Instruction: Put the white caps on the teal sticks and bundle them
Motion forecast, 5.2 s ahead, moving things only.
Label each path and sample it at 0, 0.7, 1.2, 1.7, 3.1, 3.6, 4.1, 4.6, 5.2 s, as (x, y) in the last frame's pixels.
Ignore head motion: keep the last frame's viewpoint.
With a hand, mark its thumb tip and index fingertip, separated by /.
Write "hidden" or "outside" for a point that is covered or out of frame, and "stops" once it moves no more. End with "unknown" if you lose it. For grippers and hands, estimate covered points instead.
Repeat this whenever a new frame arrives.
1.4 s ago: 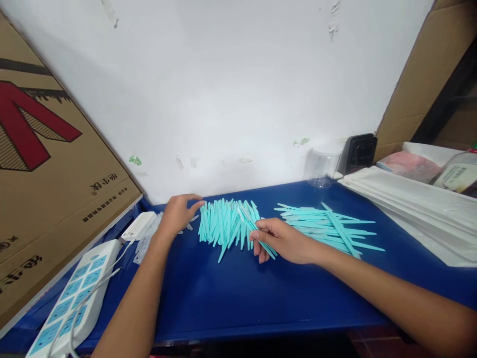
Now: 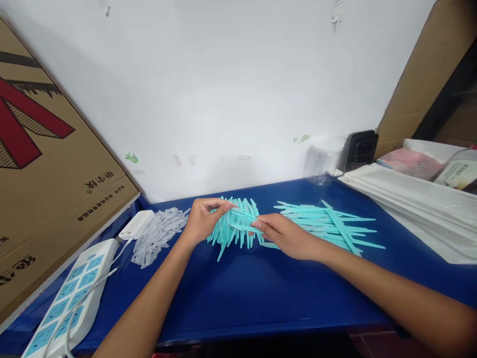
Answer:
bunch of teal sticks: (252, 222) (259, 217) (260, 217) (260, 216) (258, 224) (253, 228) (214, 210) (214, 214) (212, 220)
left hand: (234, 204)/(237, 206) (182, 205)/(179, 210) (178, 213)/(181, 212) (195, 208)/(188, 202) (256, 213)/(252, 219) (253, 212)/(258, 221) (220, 201)/(217, 207) (222, 206)/(215, 206) (214, 206)/(209, 207)
right hand: (252, 222)/(271, 235) (257, 214)/(274, 227) (258, 213)/(273, 228) (258, 212)/(272, 226) (255, 216)/(248, 229) (251, 224)/(252, 244) (255, 219)/(255, 230) (255, 224)/(258, 235) (260, 220)/(264, 228)

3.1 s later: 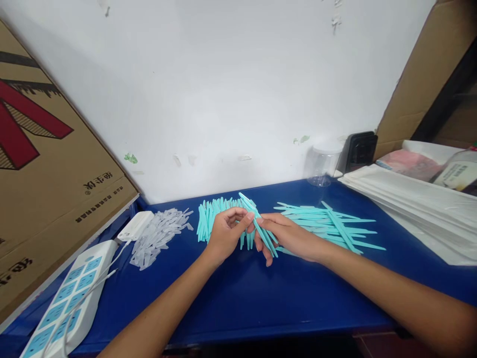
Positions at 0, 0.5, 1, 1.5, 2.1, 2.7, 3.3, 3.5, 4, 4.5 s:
bunch of teal sticks: (259, 226) (254, 229) (214, 211) (214, 215) (212, 221) hidden hidden hidden hidden hidden
bunch of teal sticks: hidden hidden hidden hidden hidden hidden hidden hidden (291, 249) (264, 224)
left hand: (256, 215)/(253, 220) (253, 214)/(258, 222) (220, 202)/(217, 208) (222, 207)/(214, 207) (214, 207)/(209, 208) (217, 201)/(215, 203) (219, 202)/(218, 203) (219, 202)/(218, 203) (220, 203)/(219, 204) (260, 218)/(266, 222)
right hand: (255, 218)/(249, 230) (251, 226)/(252, 246) (255, 221)/(256, 232) (255, 226)/(258, 237) (260, 221)/(264, 229) (288, 257)/(294, 250) (263, 237)/(275, 238) (280, 252)/(281, 236) (286, 253)/(297, 250) (262, 220)/(268, 223)

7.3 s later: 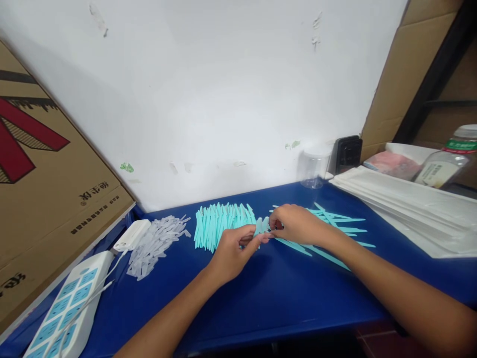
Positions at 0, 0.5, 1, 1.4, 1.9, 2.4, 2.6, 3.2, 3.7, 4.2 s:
bunch of teal sticks: (259, 230) (248, 226) (251, 234) (253, 232) (256, 228) (255, 228) (253, 230) (248, 226) (247, 232) (249, 237)
left hand: (267, 237)/(268, 242) (250, 219)/(250, 227) (251, 222)/(245, 217) (252, 223)/(254, 219) (257, 226)/(258, 221) (255, 224)/(249, 215) (254, 223)/(249, 218) (252, 224)/(243, 213) (245, 219)/(240, 199) (248, 222)/(248, 211)
right hand: (273, 234)/(277, 233) (262, 216)/(270, 220) (250, 226)/(255, 228) (249, 225)/(253, 224) (252, 216)/(254, 220) (252, 216)/(253, 221) (251, 218)/(251, 221) (244, 240)/(252, 245) (246, 251)/(257, 258) (246, 255)/(261, 256)

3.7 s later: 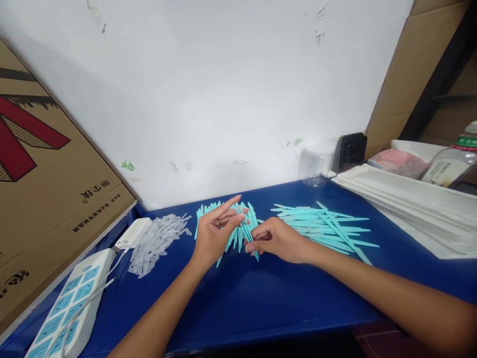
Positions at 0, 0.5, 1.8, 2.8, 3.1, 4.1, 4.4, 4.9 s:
bunch of teal sticks: (247, 231) (249, 237) (248, 237) (256, 241) (260, 225) (258, 242) (256, 244) (249, 237)
left hand: (245, 218)/(241, 198) (249, 221)/(249, 210) (251, 221)/(250, 210) (199, 191)/(200, 190) (183, 210)/(180, 211) (253, 230)/(260, 228) (251, 227)/(249, 234) (250, 223)/(245, 223)
right hand: (246, 250)/(258, 257) (246, 254)/(262, 255) (245, 254)/(268, 254) (245, 245)/(262, 252) (249, 226)/(256, 235) (255, 236)/(254, 250) (250, 232)/(242, 251) (245, 235)/(249, 237)

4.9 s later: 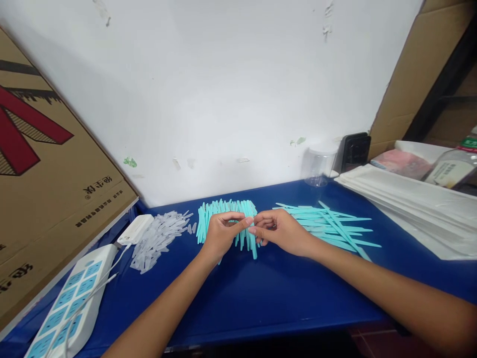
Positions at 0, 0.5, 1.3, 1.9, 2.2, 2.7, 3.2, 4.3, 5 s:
bunch of teal sticks: (252, 235) (263, 224) (255, 226) (255, 226) (255, 226) hidden hidden hidden hidden
bunch of teal sticks: hidden hidden hidden hidden (293, 214) (261, 231) (260, 243) (259, 232) (258, 234)
left hand: (252, 222)/(248, 221) (232, 206)/(233, 209) (231, 209)/(233, 210) (234, 210)/(235, 211) (239, 213)/(241, 214) (260, 227)/(264, 226) (266, 233)/(271, 237) (262, 225)/(262, 228) (262, 227)/(268, 231)
right hand: (248, 233)/(252, 235) (255, 223)/(264, 226) (263, 208)/(271, 216) (276, 228)/(282, 226) (270, 208)/(279, 208) (266, 196)/(263, 209) (258, 210)/(257, 219) (258, 217)/(264, 218) (254, 220)/(264, 231)

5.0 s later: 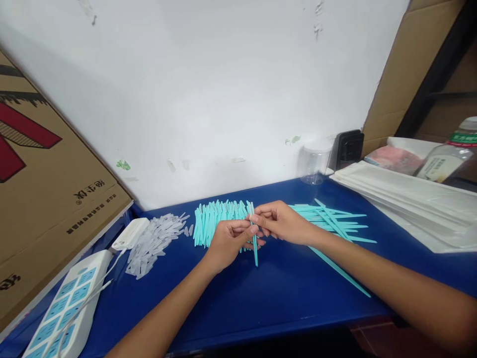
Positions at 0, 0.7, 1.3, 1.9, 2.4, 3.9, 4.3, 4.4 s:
bunch of teal sticks: (254, 235) (253, 233) (249, 230) (254, 231) (254, 233) (244, 222) (247, 225) (247, 225)
left hand: (259, 227)/(264, 231) (258, 223)/(261, 229) (254, 220)/(256, 227) (254, 222)/(257, 229) (256, 225)/(259, 231) (247, 218)/(244, 230) (250, 221)/(246, 234) (250, 221)/(247, 235)
right hand: (250, 221)/(260, 232) (287, 211)/(288, 209) (269, 194)/(273, 198) (251, 217)/(251, 219) (249, 221)/(250, 220) (246, 230)/(248, 226) (248, 237)/(248, 238) (248, 236)/(249, 239)

